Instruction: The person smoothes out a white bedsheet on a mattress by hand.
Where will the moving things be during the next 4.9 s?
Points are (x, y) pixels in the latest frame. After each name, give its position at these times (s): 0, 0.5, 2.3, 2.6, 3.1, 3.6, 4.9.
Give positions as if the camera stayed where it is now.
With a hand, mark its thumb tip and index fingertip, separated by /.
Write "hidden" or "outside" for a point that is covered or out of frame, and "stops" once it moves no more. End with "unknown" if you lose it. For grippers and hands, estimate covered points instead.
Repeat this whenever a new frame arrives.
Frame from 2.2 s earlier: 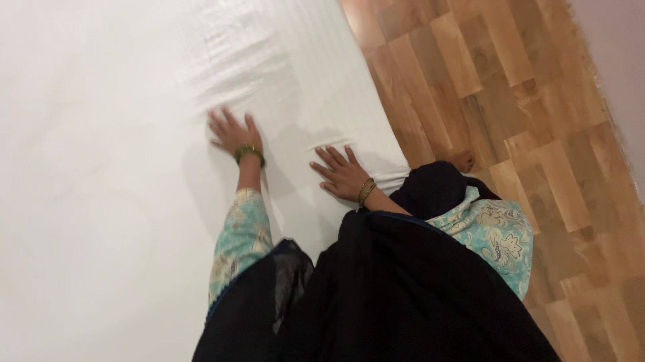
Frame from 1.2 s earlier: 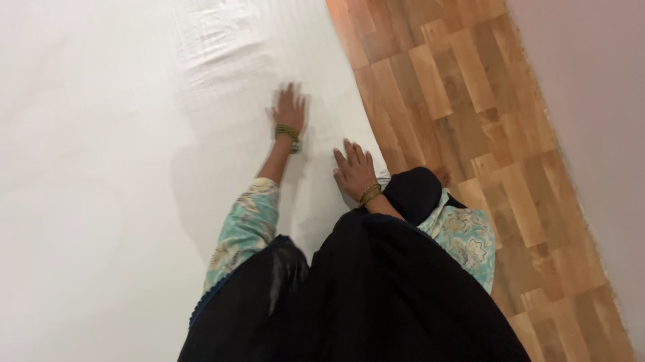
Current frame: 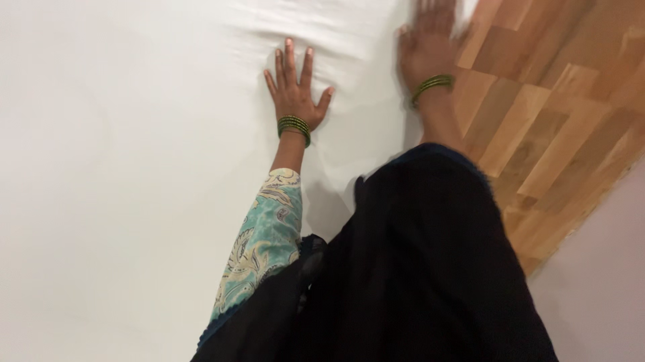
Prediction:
white bedsheet: (181, 161) (190, 198) (202, 282) (202, 307) (207, 302) (176, 262) (153, 247)
left hand: (331, 86)/(307, 50) (329, 126)/(305, 87) unknown
right hand: (398, 37)/(416, 4) (329, 56)/(327, 21) (292, 248)/(280, 228) (320, 182)/(326, 158) (328, 192)/(334, 168) (332, 190)/(338, 163) (281, 241)/(279, 219)

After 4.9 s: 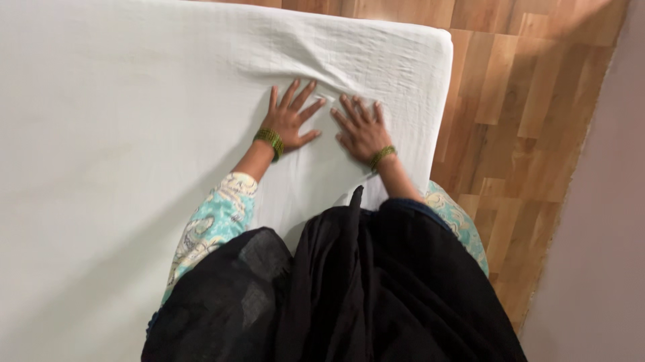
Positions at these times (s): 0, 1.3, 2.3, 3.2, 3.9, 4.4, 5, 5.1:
white bedsheet: (186, 161) (204, 165) (231, 134) (196, 146) (204, 151) (176, 185) (183, 140) (186, 132)
left hand: (319, 134)/(324, 99) (370, 147)/(377, 119) (426, 26)/outside (361, 106)/(365, 78) (379, 49)/(379, 17) (287, 204)/(289, 179) (321, 62)/(329, 34) (323, 47)/(331, 18)
right hand: (336, 137)/(331, 111) (372, 167)/(373, 141) (380, 120)/(399, 91) (358, 120)/(359, 92) (357, 154)/(362, 127) (308, 218)/(300, 195) (328, 80)/(324, 53) (334, 57)/(331, 30)

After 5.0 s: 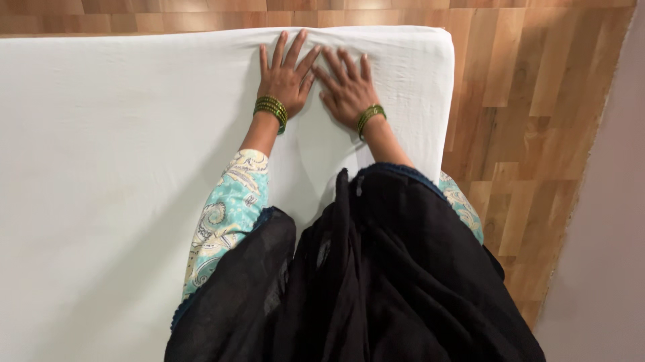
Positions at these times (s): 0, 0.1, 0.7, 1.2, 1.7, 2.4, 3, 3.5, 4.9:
white bedsheet: (181, 176) (183, 168) (206, 190) (204, 206) (216, 169) (216, 202) (194, 212) (215, 172) (253, 158)
left hand: (312, 77)/(316, 46) (312, 61)/(317, 29) (322, 96)/(315, 67) (369, 189)/(377, 165) (409, 91)/(420, 60) (371, 173)/(379, 147) (349, 174)/(355, 149) (398, 57)/(393, 30) (446, 121)/(439, 112)
right hand: (320, 95)/(314, 66) (324, 69)/(319, 41) (353, 214)/(351, 188) (379, 204)/(377, 180) (415, 102)/(422, 70) (373, 200)/(379, 174) (356, 191)/(348, 166) (406, 76)/(412, 45) (435, 163)/(449, 137)

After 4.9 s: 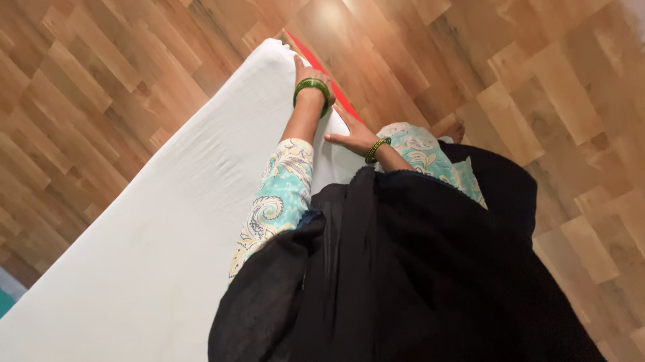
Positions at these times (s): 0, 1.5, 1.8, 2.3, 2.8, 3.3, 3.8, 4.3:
white bedsheet: (176, 231) (173, 255) (172, 263) (167, 251) (168, 254) (161, 237) stops
left hand: (327, 91)/(322, 87) (363, 116)/(351, 105) (350, 137)/(346, 120) (357, 147)/(353, 129) (353, 146)/(347, 125) (321, 111)/(321, 89) (313, 103)/(295, 75) (304, 96)/(283, 69)
right hand: (327, 136)/(336, 103) (344, 158)/(345, 128) (346, 163)/(351, 126) (350, 169)/(350, 129) (349, 168)/(348, 127) (326, 129)/(326, 90) (327, 127)/(318, 88) (310, 64)/(305, 61)

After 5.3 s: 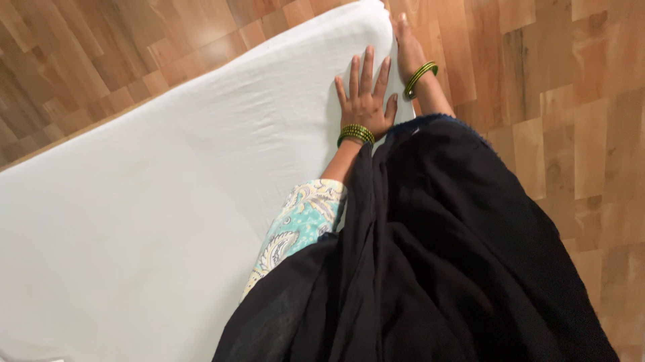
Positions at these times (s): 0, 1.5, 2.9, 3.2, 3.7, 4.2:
white bedsheet: (181, 196) (192, 197) (198, 241) (197, 261) (176, 262) (205, 228)
left hand: (395, 94)/(388, 59) (394, 96)/(390, 58) (393, 179)/(388, 152) (342, 170)/(326, 149) (347, 131)/(323, 105) (420, 84)/(408, 60)
right hand: (406, 15)/(386, 18) (398, 84)/(408, 66) (429, 145)/(430, 138) (400, 199)/(412, 181) (365, 168)/(371, 142) (378, 154)/(398, 123)

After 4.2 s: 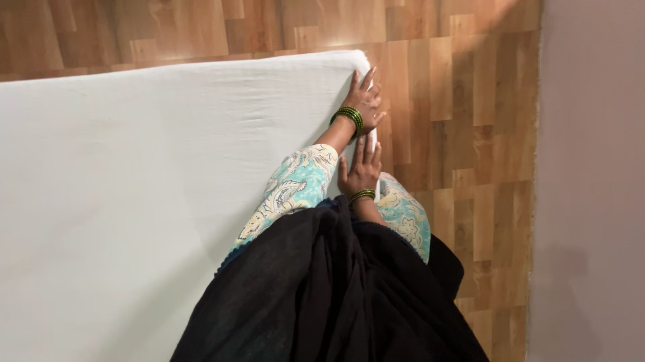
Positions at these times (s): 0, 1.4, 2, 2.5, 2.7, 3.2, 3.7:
white bedsheet: (161, 196) (106, 233) (109, 225) (108, 204) (115, 209) (105, 208) (105, 208)
left hand: (381, 114)/(374, 97) (290, 179)/(276, 153) (261, 159)/(246, 135) (262, 155)/(248, 129) stops
right hand: (344, 157)/(363, 136) (370, 175)/(389, 172) (282, 186)/(283, 161) (350, 140)/(366, 121) (384, 157)/(398, 148) (263, 156)/(263, 128) (342, 116)/(363, 98)

